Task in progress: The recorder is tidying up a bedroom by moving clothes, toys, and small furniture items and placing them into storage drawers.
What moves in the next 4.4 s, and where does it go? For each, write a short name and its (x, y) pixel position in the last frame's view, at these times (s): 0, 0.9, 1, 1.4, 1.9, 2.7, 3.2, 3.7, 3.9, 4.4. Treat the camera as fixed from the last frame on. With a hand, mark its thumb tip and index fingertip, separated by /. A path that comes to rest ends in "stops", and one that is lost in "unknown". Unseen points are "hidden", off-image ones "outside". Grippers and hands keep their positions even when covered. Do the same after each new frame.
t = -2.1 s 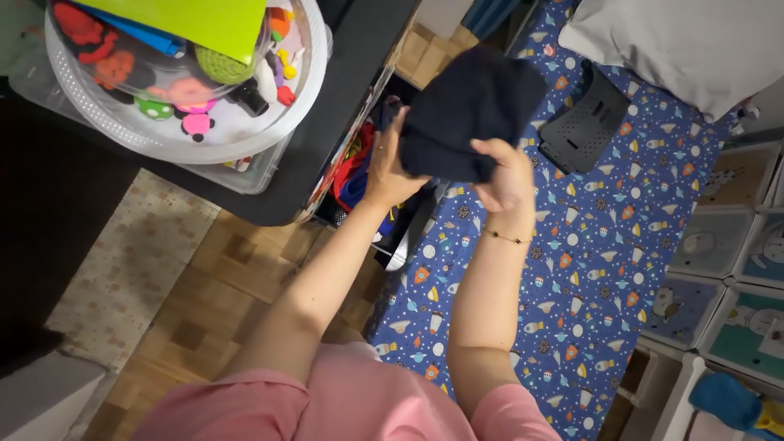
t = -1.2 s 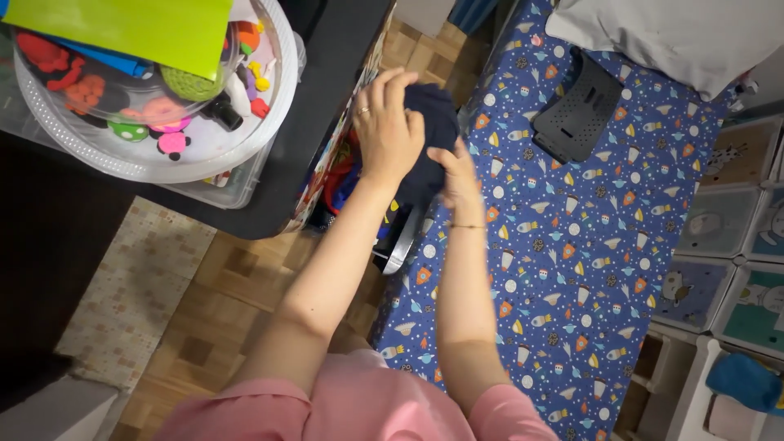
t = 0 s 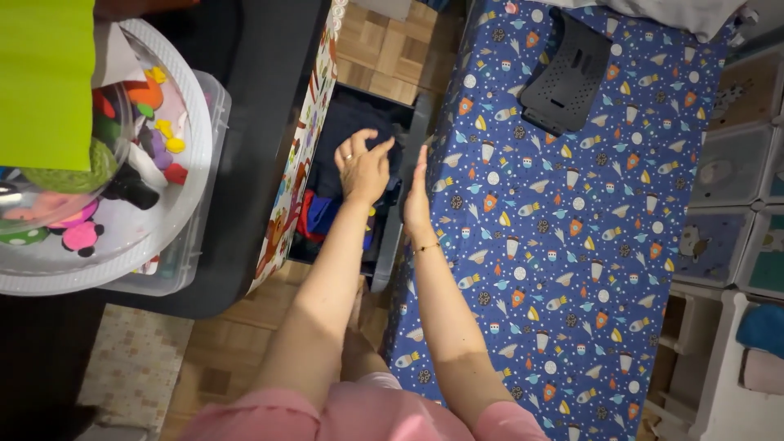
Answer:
dark plastic drawer with grey front: (358, 186) (321, 192) (321, 192) (321, 192) (321, 192) hidden hidden hidden hidden hidden
left hand: (384, 157)/(387, 137) (404, 142)/(391, 118) (404, 143)/(394, 119) (481, 248)/(488, 226) outside outside outside outside outside outside
right hand: (422, 164)/(421, 144) (360, 146)/(358, 120) (404, 147)/(383, 120) (570, 340)/(563, 289) outside outside outside outside outside outside

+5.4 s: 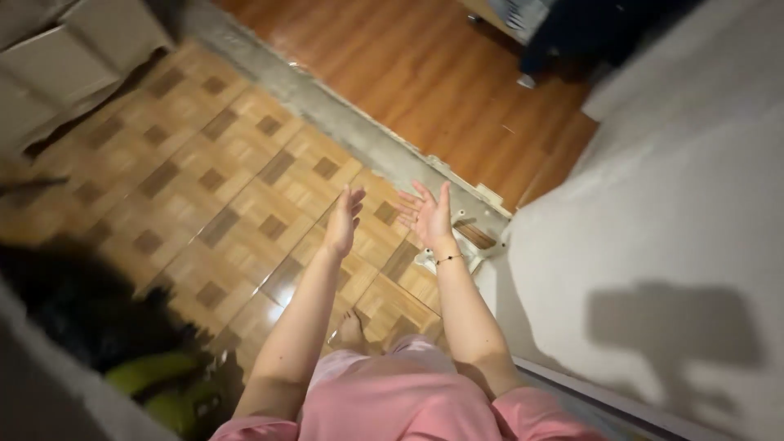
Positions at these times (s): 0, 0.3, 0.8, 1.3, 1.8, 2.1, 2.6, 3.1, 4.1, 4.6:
small white plastic stool: (461, 249) (461, 249) (461, 249) (461, 249) (461, 249) (457, 251) (424, 198) (399, 150) (442, 193) (398, 362)
left hand: (344, 191)/(361, 189) (398, 138)/(411, 149) (415, 136)/(422, 151) (400, 170)/(403, 186) (404, 196)/(405, 208) (403, 208)/(402, 216) (395, 184)/(398, 206) (389, 131)/(397, 138) (412, 145)/(418, 164) (430, 313)/(418, 322)
right hand: (448, 186)/(410, 185) (490, 154)/(459, 152) (477, 157)/(458, 166) (415, 212)/(421, 215) (423, 248)/(429, 251) (428, 264)/(427, 267) (410, 216)/(417, 218) (412, 182)/(406, 187) (452, 232)/(448, 228) (361, 408)/(370, 393)

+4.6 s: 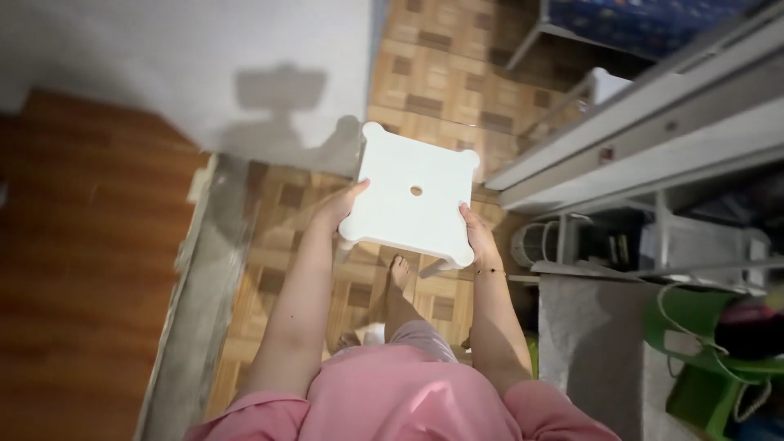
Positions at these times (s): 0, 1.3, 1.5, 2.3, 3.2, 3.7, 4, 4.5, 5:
small white plastic stool: (415, 192) (553, 56) (554, 67) (557, 118) (558, 131) (567, 110) (567, 110) hidden hidden
left hand: (368, 180)/(377, 190) (509, 35)/(503, 43) (514, 48)/(510, 53) (515, 105)/(513, 107) (546, 117)/(546, 116) (543, 87)/(535, 96) (549, 87)/(540, 96) (560, 158)/(543, 179) (532, 293)/(503, 317)
right hand: (462, 202)/(447, 203) (558, 89)/(551, 92) (553, 103)/(546, 108) (552, 144)/(547, 149) (534, 168)/(532, 167) (536, 102)/(530, 108) (530, 102)/(525, 108) (455, 167)/(446, 193) (327, 257)/(320, 286)

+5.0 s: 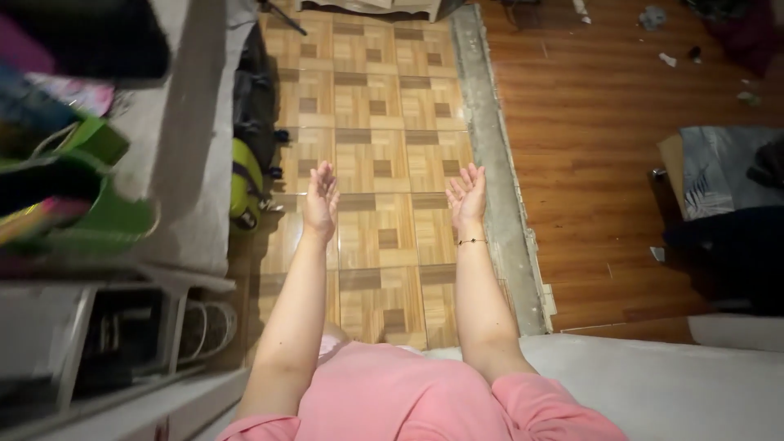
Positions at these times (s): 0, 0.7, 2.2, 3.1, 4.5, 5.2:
left hand: (310, 173)/(325, 162) (422, 11)/(435, 21) outside outside outside outside
right hand: (484, 170)/(471, 163) (546, 92)/(531, 96) outside outside outside outside

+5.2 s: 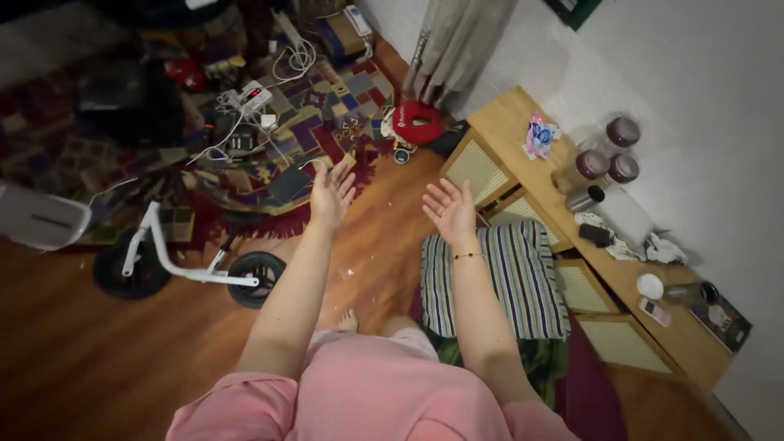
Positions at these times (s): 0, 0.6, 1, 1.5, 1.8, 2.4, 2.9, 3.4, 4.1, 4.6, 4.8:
cream patterned pouch with orange zipper: (388, 124) (388, 124) (388, 124) (388, 124) (388, 124) (408, 107) (391, 46) (329, 54) (328, 180) (292, 227) (254, 235)
left hand: (322, 166)/(346, 161) (358, 71)/(371, 78) (357, 59)/(367, 70) (364, 82)/(370, 94) (369, 114)/(374, 123) (372, 118)/(376, 126) (382, 49)/(368, 54) (368, 51)/(313, 62) (318, 174)/(308, 185) (242, 202)/(254, 220) (213, 214)/(201, 237)
right hand: (467, 181)/(439, 180) (446, 61)/(426, 77) (421, 48)/(405, 64) (388, 99)/(388, 109) (388, 136)/(391, 141) (410, 114)/(408, 115) (403, 39)/(399, 43) (338, 26)/(338, 32) (267, 149)/(273, 152) (288, 211)/(257, 222) (247, 220)/(239, 230)

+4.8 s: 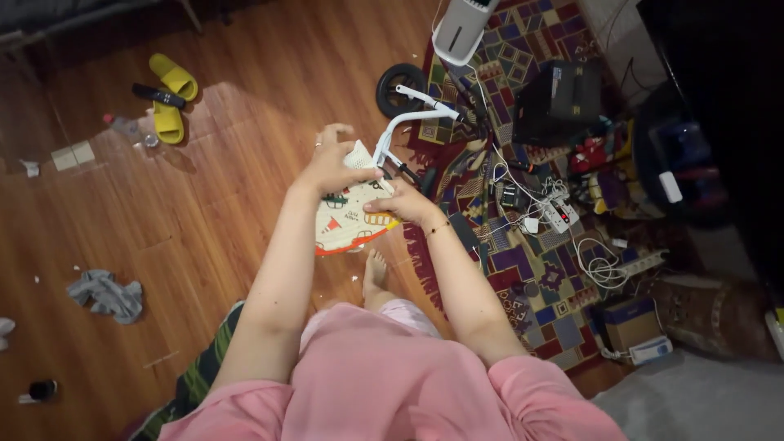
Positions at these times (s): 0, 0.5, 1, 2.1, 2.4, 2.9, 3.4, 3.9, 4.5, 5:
cream patterned pouch with orange zipper: (353, 211) (370, 153) (378, 135) (434, 144) (418, 139) (386, 160) (359, 173) (330, 184) (260, 161) (120, 220)
white balance bike: (397, 123) (397, 123) (397, 123) (394, 118) (387, 120) (370, 124) (351, 136) (325, 127) (253, 116) (125, 178)
left hand: (377, 176)/(359, 160) (383, 92)/(376, 84) (383, 80)/(362, 81) (449, 93)/(443, 102) (443, 83)/(428, 94) (403, 94)/(392, 107) (356, 106)/(351, 120) (278, 128)/(295, 147) (152, 180)/(187, 172) outside
right hand: (368, 208)/(363, 196) (384, 98)/(380, 101) (482, 104)/(465, 112) (465, 118)/(462, 119) (441, 107)/(437, 107) (418, 103)/(413, 111) (411, 101)/(411, 101) (371, 88)/(376, 87) (227, 5)/outside outside/(1, 33)

